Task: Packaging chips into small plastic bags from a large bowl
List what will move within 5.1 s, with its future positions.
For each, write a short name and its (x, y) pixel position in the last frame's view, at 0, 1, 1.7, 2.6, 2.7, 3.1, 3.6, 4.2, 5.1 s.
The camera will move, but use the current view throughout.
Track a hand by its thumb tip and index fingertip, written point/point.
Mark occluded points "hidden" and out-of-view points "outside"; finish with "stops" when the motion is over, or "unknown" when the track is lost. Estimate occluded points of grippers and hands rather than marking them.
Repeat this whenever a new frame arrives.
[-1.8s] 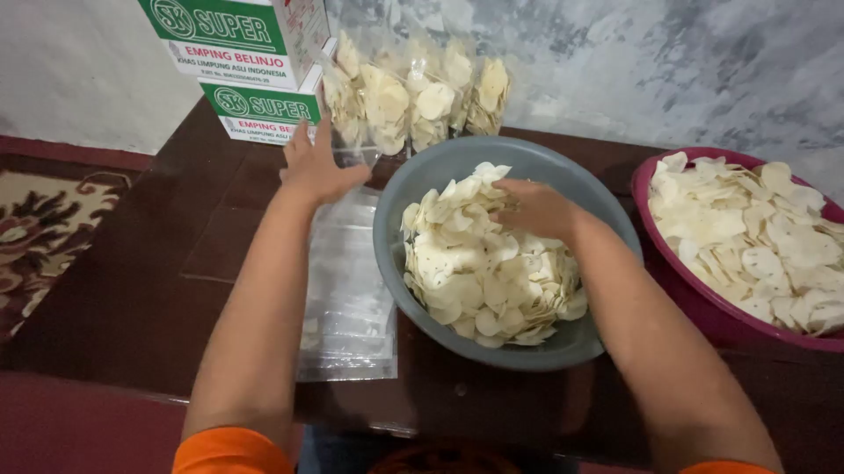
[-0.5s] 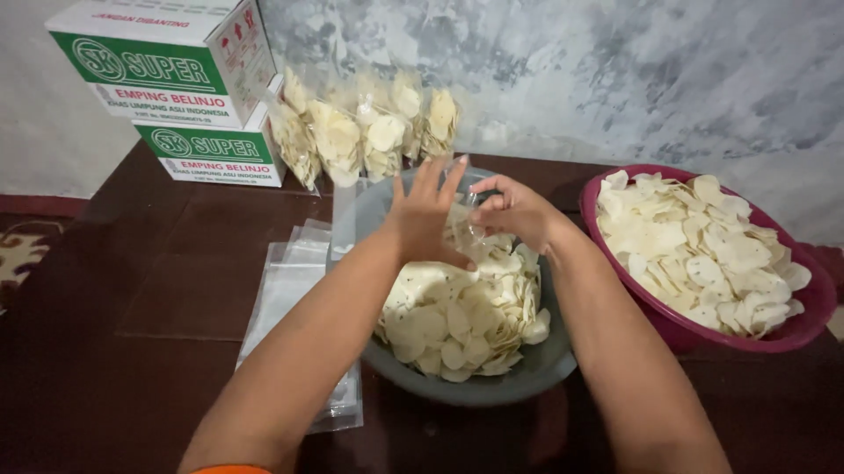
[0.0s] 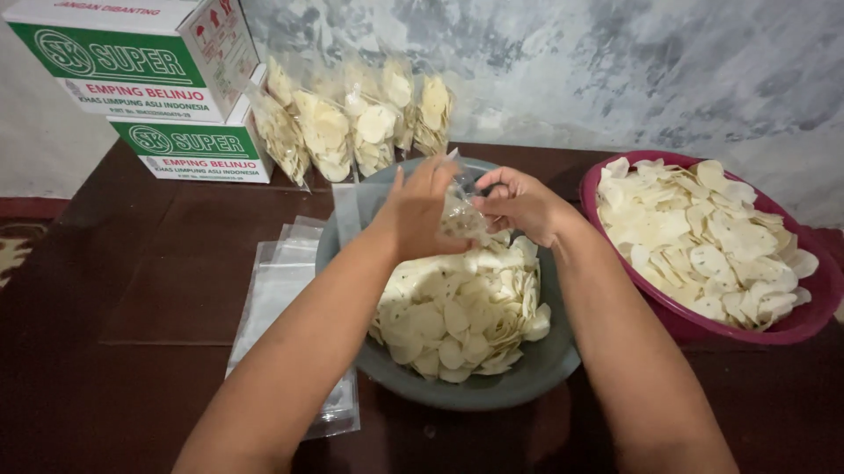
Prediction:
clear plastic zip bag: (422, 213) (424, 190) (448, 182) (454, 183) (453, 183) (455, 182) (450, 184) (446, 202) (412, 198)
left hand: (472, 249)/(456, 170) (466, 196)/(452, 138) (380, 173)/(366, 150) (378, 160)/(364, 155) (388, 164)/(367, 157) (383, 165)/(384, 169) (390, 153)/(363, 132) (451, 261)/(478, 174) (423, 234)/(420, 180)
right hand: (479, 203)/(482, 183) (461, 194)/(454, 200) (487, 188)/(477, 187) (496, 179)/(484, 177) (496, 177)/(484, 178) (498, 179)/(486, 186) (503, 174)/(491, 188) (487, 186)/(481, 194) (468, 230)/(476, 197)

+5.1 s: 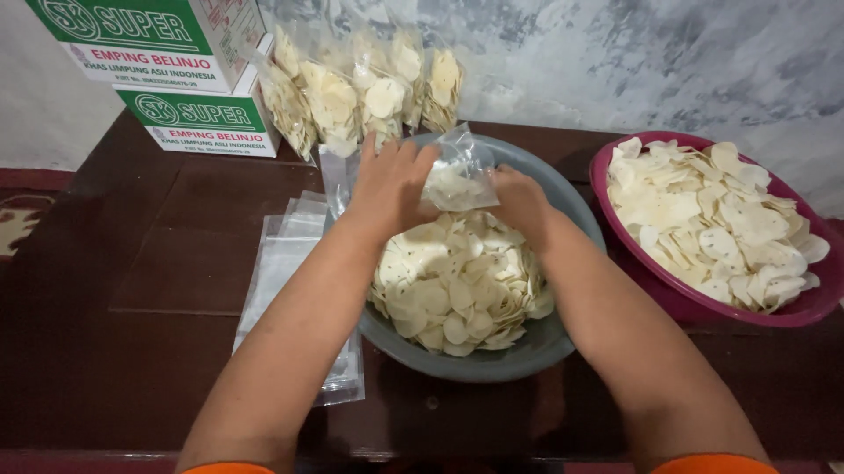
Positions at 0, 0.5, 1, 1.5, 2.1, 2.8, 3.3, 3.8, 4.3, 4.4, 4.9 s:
clear plastic zip bag: (422, 175) (421, 177) (425, 175) (430, 161) (424, 170) (427, 173) (433, 157) (427, 173) (418, 176) (419, 176) (438, 196)
small handful of pale chips: hidden (511, 160) (487, 177) (463, 152) (443, 173) (443, 180) hidden hidden hidden hidden hidden
small handful of pale chips: hidden hidden hidden hidden (492, 180) (476, 174) (457, 141) (444, 179) (450, 189) (452, 191) hidden
small handful of pale chips: hidden hidden hidden hidden hidden hidden hidden hidden (510, 168) (512, 157) (485, 192)
left hand: (432, 212)/(430, 157) (427, 222)/(429, 156) (436, 220)/(441, 150) (450, 205)/(436, 128) (442, 212)/(436, 143) (447, 223)/(448, 151) (460, 199)/(435, 121) (449, 214)/(441, 138) (438, 217)/(434, 150) (437, 218)/(436, 150) (454, 240)/(459, 166)
right hand: (476, 210)/(485, 177) (512, 159)/(510, 151) (498, 163)/(494, 158) (512, 159)/(505, 154) (485, 192)/(485, 183) (504, 149)/(488, 149) (509, 170)/(508, 170) (487, 217)/(490, 205) (515, 167)/(516, 150) (517, 153)/(522, 141) (496, 171)/(491, 161)

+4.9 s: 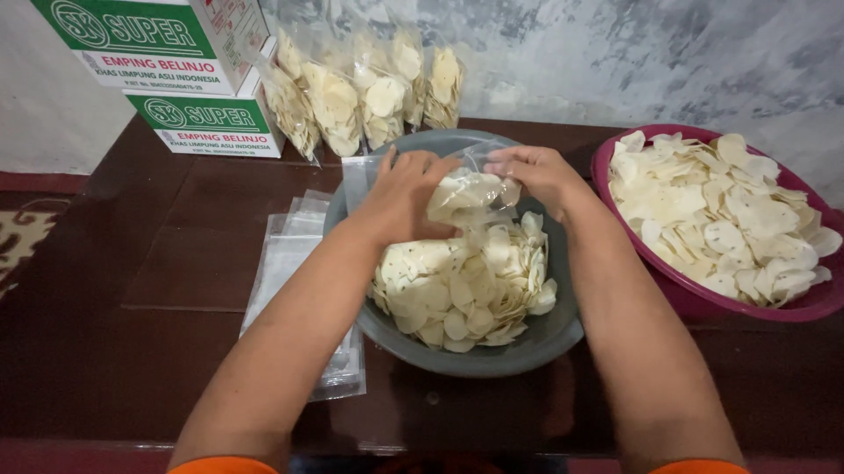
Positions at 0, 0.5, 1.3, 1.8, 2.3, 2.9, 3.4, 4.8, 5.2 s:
clear plastic zip bag: (438, 192) (433, 193) (450, 206) (458, 209) (456, 214) (457, 216) (464, 187) (457, 190) (463, 198)
small handful of pale chips: (485, 188) (465, 201) hidden hidden hidden hidden hidden hidden hidden
left hand: (455, 236)/(458, 162) (457, 236)/(457, 162) (467, 239)/(469, 184) (455, 250)/(454, 183) (454, 223)/(454, 192) (460, 206)/(465, 177) (394, 163)/(386, 141) (417, 181)/(393, 150) (439, 195)/(412, 157)
right hand: (496, 167)/(491, 157) (492, 193)/(474, 165) (508, 211)/(474, 189) (483, 201)/(474, 196) (483, 220)/(472, 205) (483, 224)/(454, 205) (491, 186)/(471, 179) (492, 194)/(473, 173) (489, 210)/(462, 183)

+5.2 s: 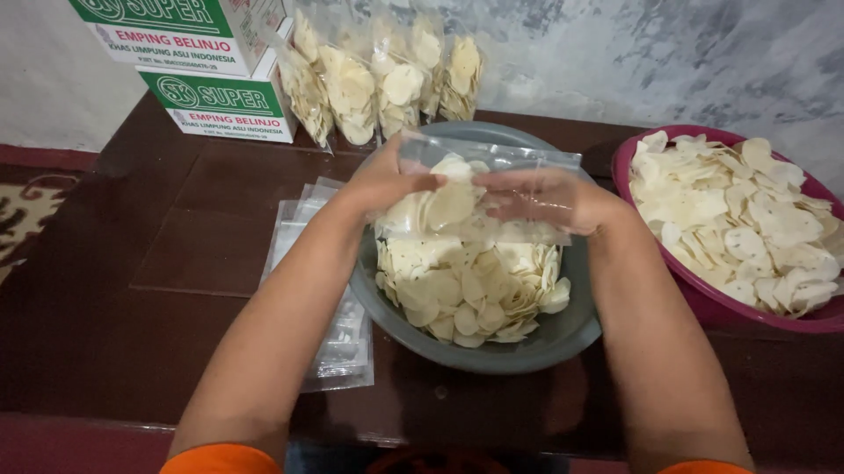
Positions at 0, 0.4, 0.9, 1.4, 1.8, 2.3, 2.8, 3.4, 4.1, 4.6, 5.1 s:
left hand: (454, 185)/(428, 146) (436, 178)/(423, 144) (449, 177)/(429, 145) (435, 166)/(416, 137) (444, 174)/(427, 143) (439, 168)/(417, 146) (449, 176)/(429, 156) (445, 177)/(425, 153) (442, 176)/(430, 146) (427, 153)/(416, 143) (442, 172)/(432, 152)
right hand: (506, 203)/(479, 173) (500, 211)/(477, 171) (501, 206)/(473, 185) (516, 203)/(485, 175) (506, 210)/(477, 172) (515, 198)/(484, 158) (519, 204)/(477, 162) (509, 200)/(473, 167) (493, 205)/(458, 175) (504, 197)/(476, 164) (475, 209)/(453, 173)

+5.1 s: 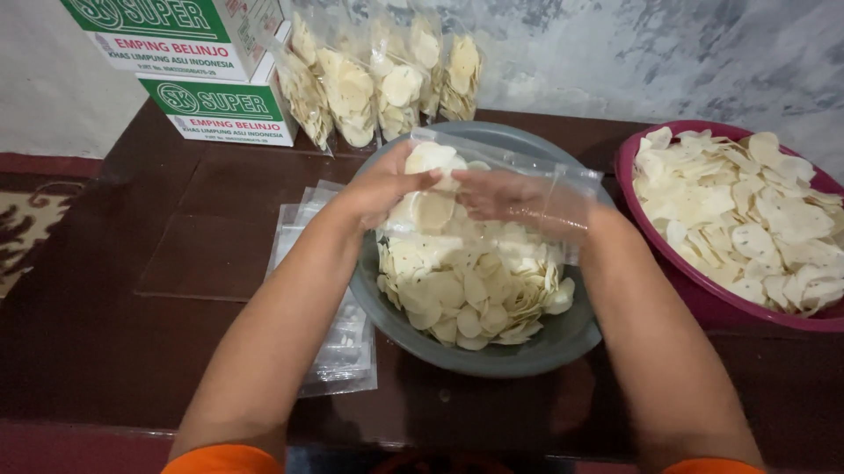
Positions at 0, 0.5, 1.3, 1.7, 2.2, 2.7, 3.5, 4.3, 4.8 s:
clear plastic zip bag: (488, 192) (487, 186) (490, 194) (500, 206) (491, 209) (478, 198) (460, 164) (452, 168) (463, 175)
left hand: (441, 171)/(431, 151) (436, 163)/(427, 146) (440, 156)/(430, 141) (461, 269)/(466, 153) (451, 257)/(463, 168) (446, 233)/(445, 160) (435, 201)/(415, 135) (426, 197)/(408, 134) (435, 213)/(425, 148)
right hand: (475, 208)/(452, 172) (504, 204)/(469, 168) (488, 213)/(459, 164) (491, 215)/(461, 180) (500, 229)/(464, 200) (502, 211)/(477, 189) (469, 229)/(486, 196) (540, 170)/(529, 162) (516, 178)/(505, 161)

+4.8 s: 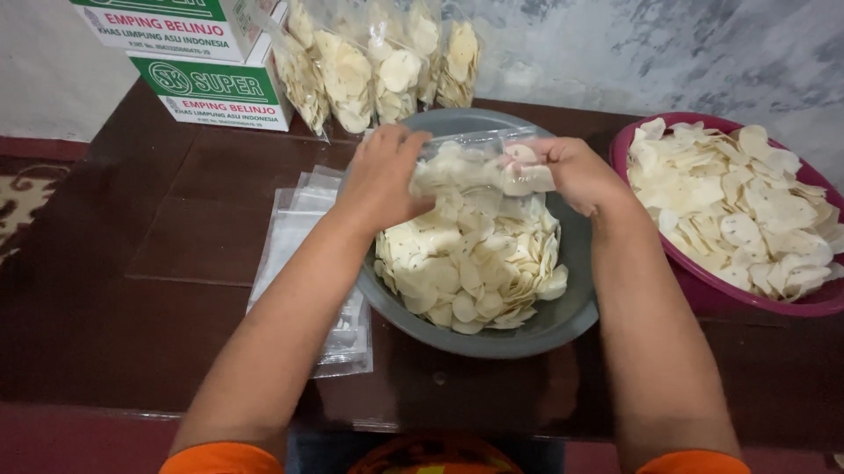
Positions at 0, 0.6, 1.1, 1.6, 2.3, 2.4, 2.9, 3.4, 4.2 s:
clear plastic zip bag: (464, 163) (469, 162) (473, 151) (476, 158) (455, 156) (455, 156) (466, 178) (466, 191) (472, 189)
small handful of pale chips: (522, 170) (509, 177) (472, 163) (473, 171) hidden hidden hidden hidden hidden
small handful of pale chips: hidden hidden hidden hidden (539, 169) (545, 161) (516, 185) (473, 203) hidden
left hand: (436, 201)/(427, 136) (442, 207)/(431, 147) (452, 202)/(434, 135) (452, 205)/(437, 137) (430, 196)/(414, 127) (431, 195)/(411, 129) (437, 206)/(428, 139) (442, 233)/(442, 151) (406, 161)/(395, 129)
right hand: (517, 167)/(506, 149) (516, 143)/(513, 132) (538, 137)/(534, 141) (449, 224)/(453, 206) (535, 160)/(534, 147) (539, 151)/(538, 138) (520, 170)/(512, 162) (504, 213)/(477, 180) (508, 193)/(497, 176)

